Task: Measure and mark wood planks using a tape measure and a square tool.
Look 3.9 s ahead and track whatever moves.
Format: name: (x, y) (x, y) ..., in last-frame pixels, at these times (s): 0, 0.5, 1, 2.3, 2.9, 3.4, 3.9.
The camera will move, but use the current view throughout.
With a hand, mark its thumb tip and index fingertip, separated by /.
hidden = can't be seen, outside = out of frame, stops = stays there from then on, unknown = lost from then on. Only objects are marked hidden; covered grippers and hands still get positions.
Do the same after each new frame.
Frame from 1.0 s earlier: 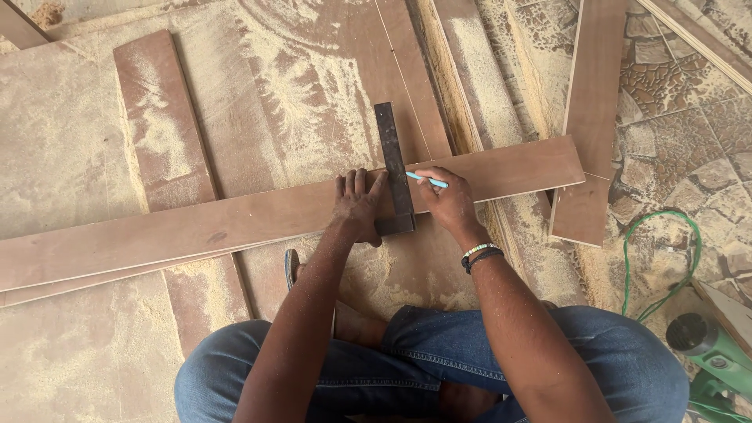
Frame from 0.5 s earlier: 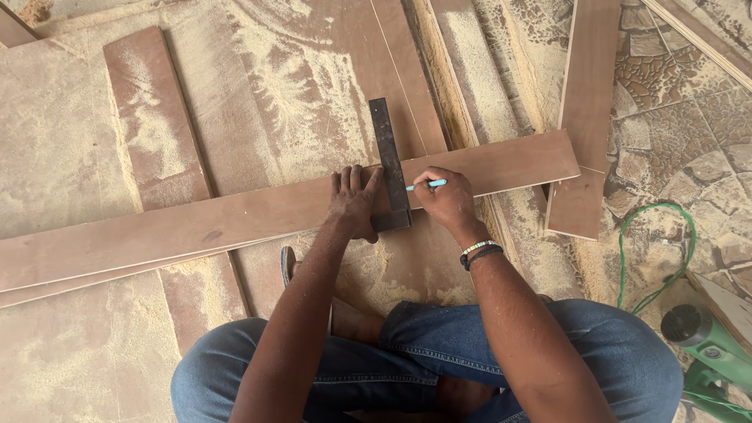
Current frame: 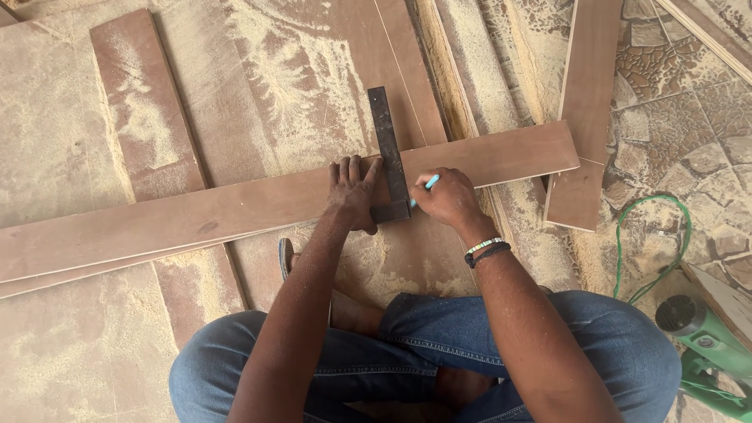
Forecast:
light blue pen: (425, 188) (427, 166) (422, 164) (634, 255) hidden hidden hidden
long brown plywood plank: (290, 199) (290, 199) (290, 199) (290, 199) (290, 199) (311, 184) (297, 190)
right hand: (414, 190)/(417, 193) (421, 166)/(419, 159) (412, 165)/(409, 152) (584, 216)/(561, 200) unknown

